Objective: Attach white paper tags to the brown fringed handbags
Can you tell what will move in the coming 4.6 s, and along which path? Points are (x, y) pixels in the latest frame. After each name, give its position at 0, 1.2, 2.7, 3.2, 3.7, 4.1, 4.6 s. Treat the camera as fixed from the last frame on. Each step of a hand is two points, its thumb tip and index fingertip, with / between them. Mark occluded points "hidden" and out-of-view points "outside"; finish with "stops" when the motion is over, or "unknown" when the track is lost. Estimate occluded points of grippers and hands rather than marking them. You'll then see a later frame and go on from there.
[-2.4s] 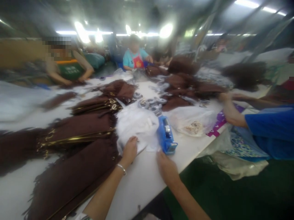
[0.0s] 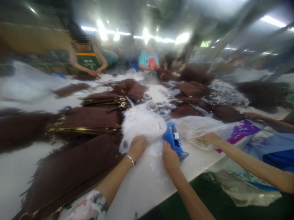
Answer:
small white paper tag: hidden hidden hidden (151, 153) (151, 149) (152, 158) (151, 161)
left hand: (147, 141)/(147, 141) (152, 144)/(154, 142) (154, 142)/(154, 142) (150, 143)/(149, 141) (150, 145)/(148, 139) (150, 148)/(155, 152) (149, 152)/(152, 154)
right hand: (168, 149)/(165, 146) (165, 149)/(155, 143) (168, 148)/(163, 145) (170, 149)/(162, 140) (151, 151)/(153, 152) (154, 155)/(153, 156) (153, 157)/(154, 158)

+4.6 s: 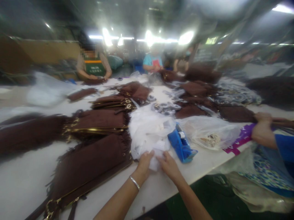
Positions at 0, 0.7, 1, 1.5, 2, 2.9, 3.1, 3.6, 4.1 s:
small white paper tag: (156, 159) (158, 159) (149, 155) (154, 150) (150, 144) (154, 155) (152, 156) (161, 161) (149, 143)
left hand: (154, 151)/(158, 153) (154, 151)/(155, 153) (150, 148)/(152, 150) (154, 154)/(156, 154) (150, 137)/(150, 141) (153, 151)/(155, 154) (152, 154)/(154, 154) (157, 156)/(158, 151) (148, 140)/(148, 141)
right hand: (158, 156)/(159, 156) (165, 149)/(165, 150) (164, 150)/(166, 154) (161, 150)/(164, 154) (160, 149)/(162, 153) (162, 147)/(160, 146) (155, 154)/(157, 153) (164, 158)/(164, 161) (161, 148)/(163, 148)

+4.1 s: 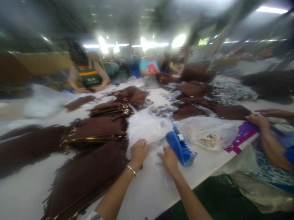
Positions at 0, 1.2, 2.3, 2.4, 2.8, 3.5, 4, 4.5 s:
small white paper tag: (148, 149) (150, 167) outside outside outside outside outside outside
left hand: (147, 145)/(147, 147) (147, 164)/(151, 163) outside outside outside outside outside outside
right hand: (160, 153)/(163, 152) (156, 171)/(161, 161) outside outside outside outside outside outside

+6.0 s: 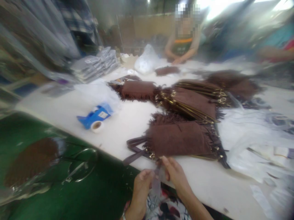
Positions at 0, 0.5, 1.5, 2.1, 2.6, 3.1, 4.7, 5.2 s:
small white paper tag: (156, 182) (158, 173) (159, 170) (160, 171) (162, 170) (161, 167) hidden hidden
left hand: (155, 172)/(156, 174) (155, 165)/(158, 167) (158, 161)/(158, 162) (159, 162)/(159, 161) (160, 161)/(159, 162) (160, 161)/(161, 165) unknown
right hand: (164, 158)/(162, 165) (162, 158)/(162, 164) (164, 162)/(165, 166) (165, 162)/(163, 165) (166, 160)/(164, 163) (165, 169)/(159, 167) outside outside

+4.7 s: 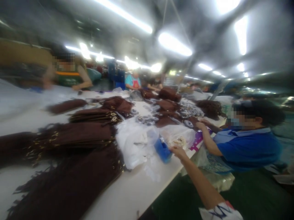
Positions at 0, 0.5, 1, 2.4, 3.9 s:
right hand: (169, 147)/(171, 151) (172, 154)/(173, 157) unknown

